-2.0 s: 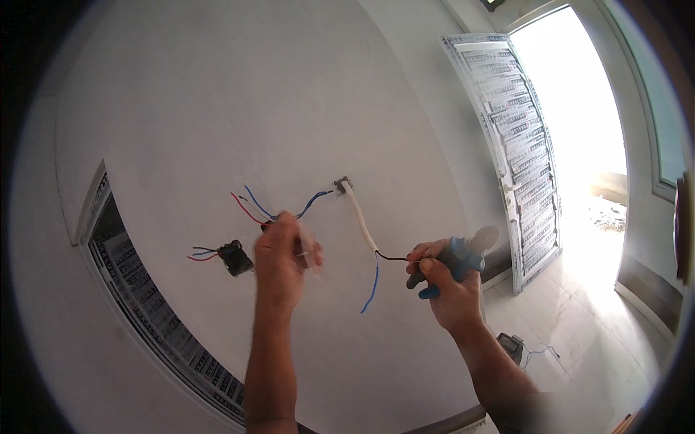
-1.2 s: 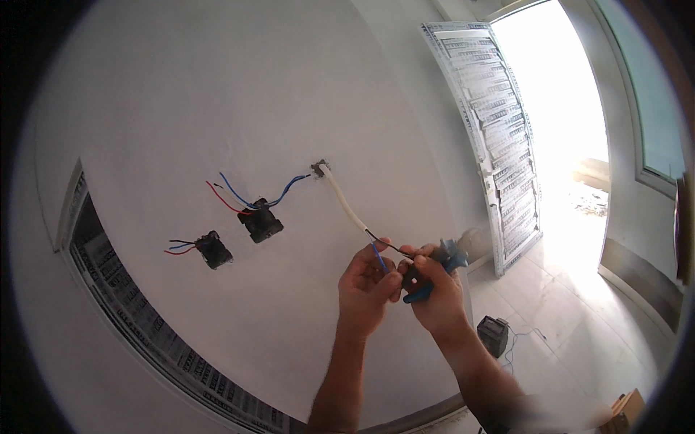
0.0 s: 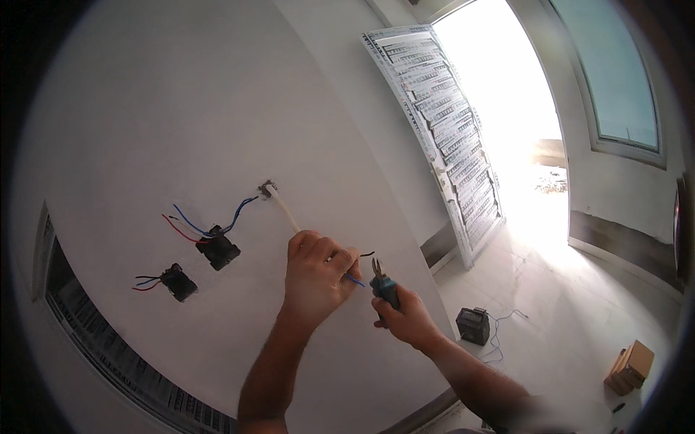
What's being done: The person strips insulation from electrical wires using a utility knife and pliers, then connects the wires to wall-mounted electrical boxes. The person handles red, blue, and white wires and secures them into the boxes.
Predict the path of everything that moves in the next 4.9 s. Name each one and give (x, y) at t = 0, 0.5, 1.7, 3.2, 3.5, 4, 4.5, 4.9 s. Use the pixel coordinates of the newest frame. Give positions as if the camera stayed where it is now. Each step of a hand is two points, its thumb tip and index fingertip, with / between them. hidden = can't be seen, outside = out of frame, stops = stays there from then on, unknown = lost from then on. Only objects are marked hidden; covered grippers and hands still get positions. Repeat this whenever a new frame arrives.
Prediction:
blue-handled pliers: (383, 286) (379, 279) (379, 287) (392, 369) (428, 396) hidden hidden hidden
white cable with black and blue wires: (295, 228) (298, 228) (298, 222) (305, 224) (307, 242) stops
left hand: (356, 262)/(355, 256) (356, 259)/(353, 256) (360, 264)/(364, 251) (345, 274)/(353, 261) (344, 315)/(349, 305) unknown
right hand: (375, 302)/(376, 297) (370, 288)/(373, 281) (370, 299)/(375, 273) (382, 376)/(383, 373) (423, 406)/(423, 405) unknown

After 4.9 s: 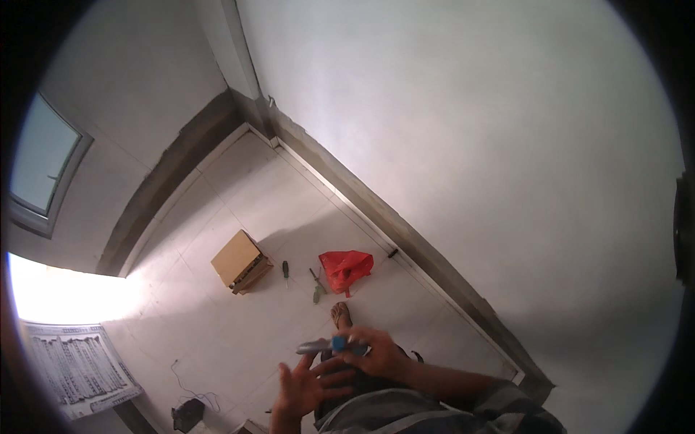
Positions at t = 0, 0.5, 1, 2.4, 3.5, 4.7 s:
blue-handled pliers: (331, 346) (309, 360) (335, 384) hidden hidden hidden
roll of black electrical tape: (393, 253) (393, 253) hidden hidden outside hidden
left hand: (275, 359)/(325, 349) (323, 361)/(309, 349) (356, 380)/(343, 380) outside/(410, 430) outside outside
right hand: (339, 358)/(336, 338) (370, 301)/(369, 293) (386, 256)/(391, 259) (426, 311)/(423, 307) outside outside

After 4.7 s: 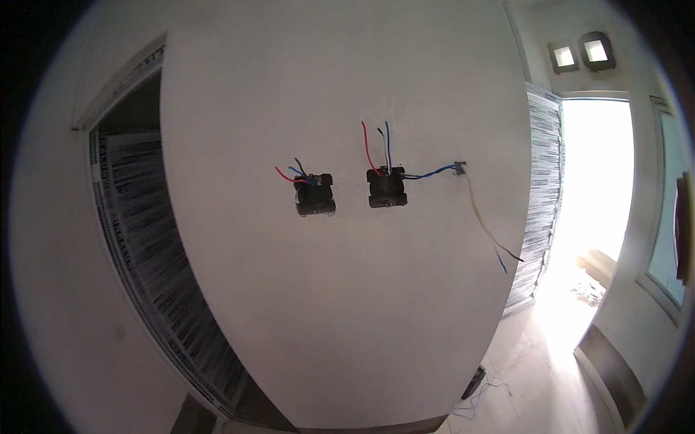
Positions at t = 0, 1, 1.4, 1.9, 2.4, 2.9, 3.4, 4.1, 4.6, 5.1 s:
roll of black electrical tape: hidden (469, 411) (476, 433) hidden hidden hidden hidden hidden hidden hidden
left hand: outside (456, 414)/(462, 399) (468, 428)/(467, 427) outside outside outside outside outside outside outside
right hand: outside (466, 430)/(472, 414) outside/(477, 433) outside outside outside outside outside outside outside

